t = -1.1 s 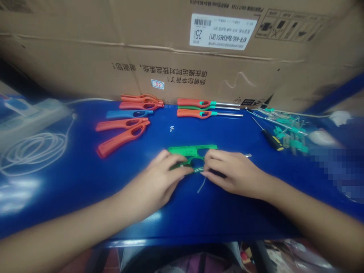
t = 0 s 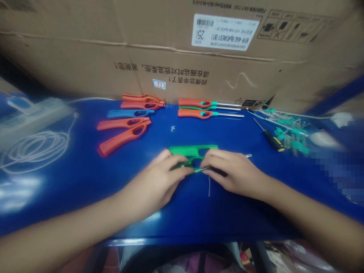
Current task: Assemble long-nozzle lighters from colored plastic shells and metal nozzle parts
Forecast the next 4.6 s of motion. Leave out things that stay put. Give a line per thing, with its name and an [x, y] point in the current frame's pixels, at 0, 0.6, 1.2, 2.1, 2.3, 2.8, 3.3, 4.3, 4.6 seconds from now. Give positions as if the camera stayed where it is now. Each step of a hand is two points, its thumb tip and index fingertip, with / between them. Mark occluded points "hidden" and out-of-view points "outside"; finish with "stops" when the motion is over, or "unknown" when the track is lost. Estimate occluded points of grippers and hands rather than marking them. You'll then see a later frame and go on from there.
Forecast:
right hand: [207, 171]/[202, 170] [207, 171]/[204, 170] [207, 169]/[205, 171] [213, 169]/[206, 171] [215, 166]/[209, 167] [213, 168]/[207, 168] [212, 166]/[208, 168] [212, 163]/[211, 163] [212, 164]/[212, 165]

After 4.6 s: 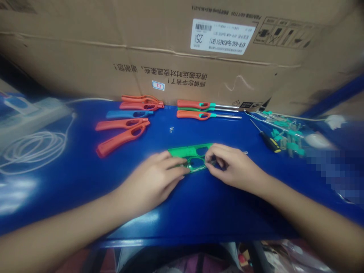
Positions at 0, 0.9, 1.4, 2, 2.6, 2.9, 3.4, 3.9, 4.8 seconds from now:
teal plastic trigger: hidden hidden hidden [265, 123] [213, 146] [200, 162] [195, 168] stops
left hand: [183, 176]/[191, 172] [181, 171]/[189, 168] [178, 171]/[189, 165] [177, 171]/[188, 167] [182, 171]/[189, 163] [184, 173]/[190, 166] [187, 175]/[193, 168] stops
right hand: [210, 164]/[210, 165] [209, 169]/[202, 166] [266, 130]/[266, 123] [264, 128]/[261, 119] [217, 148]/[212, 144] [209, 164]/[208, 167] [201, 171]/[204, 171] [203, 172]/[201, 172] [205, 172]/[200, 171]

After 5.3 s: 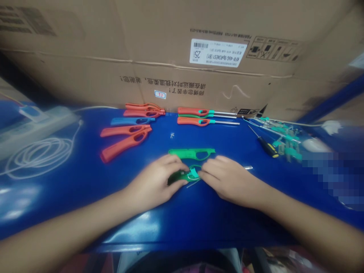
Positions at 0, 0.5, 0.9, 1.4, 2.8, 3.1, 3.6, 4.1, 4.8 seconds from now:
left hand: [186, 180]/[190, 173] [186, 179]/[189, 173] [186, 179]/[194, 168] [183, 180]/[196, 171] [180, 180]/[196, 168] [175, 180]/[195, 167] [171, 179]/[182, 161] [168, 178]/[178, 162] [178, 175]/[189, 162]
right hand: [205, 178]/[201, 177] [204, 179]/[200, 177] [202, 182]/[201, 180] [213, 175]/[206, 173] [234, 140]/[243, 147] [248, 139]/[254, 131] [250, 137]/[252, 135] [276, 137]/[276, 131] [231, 138]/[232, 138]

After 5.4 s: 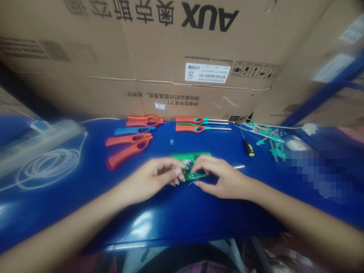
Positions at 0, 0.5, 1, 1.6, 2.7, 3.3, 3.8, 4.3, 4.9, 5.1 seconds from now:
small translucent gas tank with valve: [181, 167] [174, 167] [180, 175] [184, 176] [186, 178] [186, 178] [188, 179] stops
left hand: [184, 172]/[186, 175] [177, 165]/[176, 171] [183, 173]/[190, 181] [187, 173]/[182, 183] [190, 174]/[185, 183] [190, 174]/[186, 183] [191, 174]/[188, 184] [192, 172]/[187, 182] [193, 175]/[187, 186] [193, 177]/[191, 187]
right hand: [198, 182]/[193, 175] [199, 179]/[197, 181] [197, 175]/[200, 177] stops

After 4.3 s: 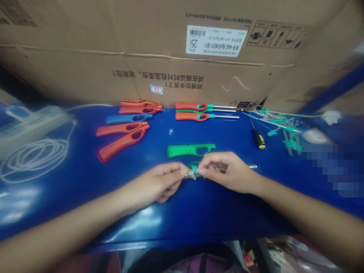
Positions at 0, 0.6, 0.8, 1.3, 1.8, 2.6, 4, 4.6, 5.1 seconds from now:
small translucent gas tank with valve: [188, 174] [189, 175] [190, 175] [191, 177] [191, 177] [191, 176] [190, 173] [190, 173] [178, 170]
left hand: [192, 169]/[186, 179] [193, 171]/[187, 183] [193, 174]/[191, 183] [194, 175]/[192, 185] [193, 176]/[192, 186] [193, 176]/[192, 184] [194, 172]/[194, 185] [194, 174]/[195, 186] [181, 170]/[177, 171]
right hand: [199, 172]/[199, 175] [198, 173]/[201, 176] [198, 173]/[201, 176] [199, 173]/[202, 177] [199, 175]/[203, 179] [198, 175]/[201, 176] [199, 168]/[200, 172] [198, 169]/[201, 175] [206, 170]/[197, 166]

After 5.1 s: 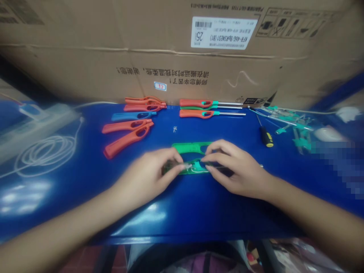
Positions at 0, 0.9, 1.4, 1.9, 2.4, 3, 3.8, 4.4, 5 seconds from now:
left hand: [186, 168]/[181, 168] [182, 173]/[186, 170] [180, 172]/[181, 172] [181, 172]/[181, 172] [180, 172]/[181, 173] [180, 173]/[182, 173] [187, 176]/[193, 175] [187, 176]/[198, 173] [187, 176]/[198, 173]
right hand: [211, 167]/[202, 164] [208, 174]/[196, 161] [206, 182]/[190, 168] [204, 185]/[189, 169] [203, 186]/[191, 170] [209, 177]/[195, 166] [211, 172]/[209, 174] [211, 169]/[210, 172] [214, 166]/[213, 169]

